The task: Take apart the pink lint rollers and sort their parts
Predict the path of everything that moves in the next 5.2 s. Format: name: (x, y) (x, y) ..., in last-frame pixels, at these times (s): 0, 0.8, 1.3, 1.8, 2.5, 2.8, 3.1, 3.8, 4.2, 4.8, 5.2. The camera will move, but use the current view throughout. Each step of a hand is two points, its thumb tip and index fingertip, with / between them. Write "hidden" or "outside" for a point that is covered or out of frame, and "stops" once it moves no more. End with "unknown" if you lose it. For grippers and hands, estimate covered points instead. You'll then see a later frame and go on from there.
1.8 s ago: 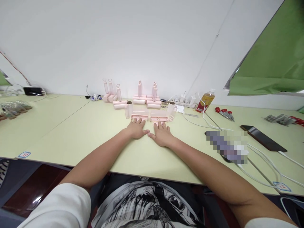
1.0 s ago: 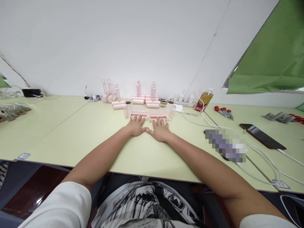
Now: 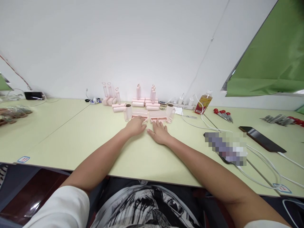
pink lint roller frame: (119, 106) (115, 104) (145, 109) (136, 111) (154, 121) (165, 118) (160, 131) (156, 137) (154, 137) (146, 141) (146, 141)
translucent roller cover: (119, 110) (118, 109) (153, 112) (157, 120) (153, 126) (150, 129) stops
white adhesive roll: hidden hidden hidden (141, 113) (160, 123) (172, 117) (162, 124) (157, 130) (156, 125) (160, 126) (159, 130)
clear handle tube: (118, 98) (112, 98) (132, 104) (122, 111) (140, 118) (154, 119) (151, 142) (155, 152) stops
pink heart-loop handle cap: (116, 90) (109, 93) (119, 99) (109, 110) (126, 118) (140, 121) (143, 155) (153, 170) (153, 169) (160, 168) (160, 168)
round pink end cap: hidden hidden hidden hidden hidden hidden (154, 119) (151, 121) (149, 122) (150, 124) (149, 129)
left hand: (145, 124)/(145, 120) (115, 109)/(112, 105) (147, 114)/(144, 112) (142, 113)/(140, 115) (156, 126)/(154, 128) (148, 122)/(148, 117) (146, 119)/(147, 118) (151, 131)/(145, 126) (151, 128)/(144, 126) (144, 130)/(145, 128) (149, 132)/(152, 126)
right hand: (147, 129)/(153, 122) (148, 138)/(150, 127) (156, 121)/(154, 113) (156, 128)/(156, 117) (157, 123)/(155, 120) (167, 116)/(168, 116) (161, 127)/(158, 124) (156, 134)/(152, 129) (155, 128)/(153, 125) (157, 132)/(154, 123) (157, 136)/(153, 128)

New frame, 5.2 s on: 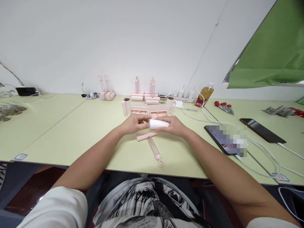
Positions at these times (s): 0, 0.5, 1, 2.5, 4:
white adhesive roll: (159, 124) (158, 119) (152, 124) (147, 105) (141, 103)
round pink end cap: (149, 124) (144, 116) hidden (179, 159) (172, 165)
left hand: (149, 126)/(152, 120) (149, 118)/(148, 114) (145, 106)/(152, 115) (146, 107)/(141, 109) (139, 103)/(135, 106)
right hand: (157, 130)/(153, 122) (157, 124)/(154, 116) (152, 134)/(148, 126) (163, 118)/(163, 121) (173, 167)/(171, 152)

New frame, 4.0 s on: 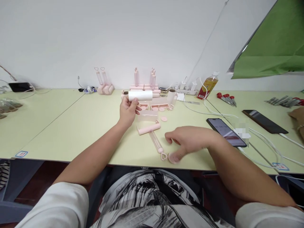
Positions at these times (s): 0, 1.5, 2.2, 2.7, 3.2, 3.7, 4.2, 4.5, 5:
pink lint roller frame: (149, 129) (149, 129) (149, 129) (153, 127) (143, 140) (144, 137) (149, 131) (150, 129) (154, 117)
white adhesive roll: (141, 96) (156, 106) (173, 109) (175, 108) (175, 108) (175, 108) (174, 110) (166, 111) (166, 109)
clear handle tube: (155, 140) (155, 140) (155, 140) (154, 140) (133, 153) (138, 149) (144, 144) (147, 141) (155, 133)
pink heart-loop handle cap: (162, 155) (162, 155) (162, 155) (160, 155) (125, 170) (132, 166) (143, 160) (147, 156) (161, 149)
round pink end cap: (173, 158) hidden (165, 124) (166, 123) (160, 123) (153, 123) stops
left hand: (139, 96)/(134, 99) (154, 110)/(149, 109) (144, 115)/(143, 110) (152, 124)/(148, 125) (142, 143)/(141, 142) (146, 139)/(144, 139) (149, 133)/(147, 134) (151, 130)/(148, 131) (153, 120)/(147, 122)
right hand: (175, 160)/(172, 146) (159, 115)/(157, 103) (170, 112)/(173, 106) (168, 116)/(164, 115) (155, 126)/(157, 126) (152, 114)/(148, 113) (174, 108)/(172, 98) (165, 112)/(164, 103) (160, 113)/(165, 117)

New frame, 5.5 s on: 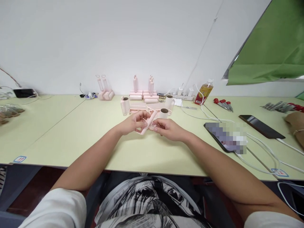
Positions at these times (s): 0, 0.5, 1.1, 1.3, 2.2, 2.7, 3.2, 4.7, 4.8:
pink lint roller frame: (149, 122) (148, 125) (135, 107) (147, 115) (151, 125) stops
clear handle tube: (157, 127) (158, 128) (155, 127) hidden hidden (152, 119) (152, 125) (157, 115) (161, 116)
pink heart-loop handle cap: hidden hidden (147, 127) (144, 139) (143, 139) (160, 123) (159, 124) (144, 118) (148, 120)
left hand: (150, 122)/(150, 118) (150, 126)/(155, 125) (140, 107)/(137, 109) (146, 116)/(142, 116) (146, 117)/(149, 115) (145, 116)/(144, 117) (156, 130)/(153, 129) (151, 118)/(145, 115) (154, 122)/(149, 119)
right hand: (154, 129)/(152, 129) (154, 132)/(156, 133) (153, 133)/(153, 132) (148, 144)/(148, 142) (147, 143)/(148, 143) (155, 124)/(156, 125) (153, 124)/(160, 131) (161, 123)/(162, 119) (161, 120)/(162, 115)

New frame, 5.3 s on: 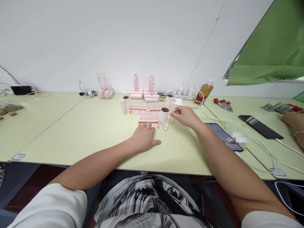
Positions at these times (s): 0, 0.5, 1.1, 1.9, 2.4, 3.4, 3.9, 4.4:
left hand: (161, 142)/(154, 133) (157, 140)/(153, 133) (151, 123)/(150, 113) (138, 109)/(139, 111) (139, 110)/(139, 113) (141, 111)/(140, 113) stops
right hand: (172, 114)/(175, 116) (167, 123)/(169, 123) (173, 130)/(170, 125) (170, 119)/(171, 119) (170, 118)/(171, 118) stops

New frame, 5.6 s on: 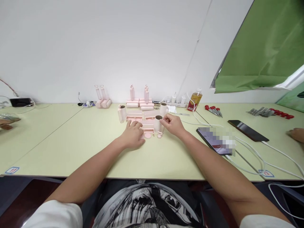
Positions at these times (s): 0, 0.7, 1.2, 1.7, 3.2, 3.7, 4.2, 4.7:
white adhesive roll: (158, 124) (158, 124) (158, 124) (158, 124) (164, 111) (157, 117) (153, 120) (146, 124)
clear handle tube: (162, 125) (163, 124) (165, 120) (169, 121) (168, 123) hidden hidden hidden
left hand: (144, 140)/(143, 138) (154, 143)/(159, 137) (154, 138)/(156, 133) (145, 129)/(146, 129) (146, 137)/(143, 140) (141, 119)/(139, 120) (137, 119)/(135, 121) (135, 114)/(142, 122)
right hand: (161, 121)/(165, 123) (159, 125)/(165, 126) (163, 126)/(169, 127) (167, 126)/(170, 127) (171, 112)/(171, 113) (164, 117)/(165, 117) (159, 122)/(164, 125) (154, 127)/(158, 128)

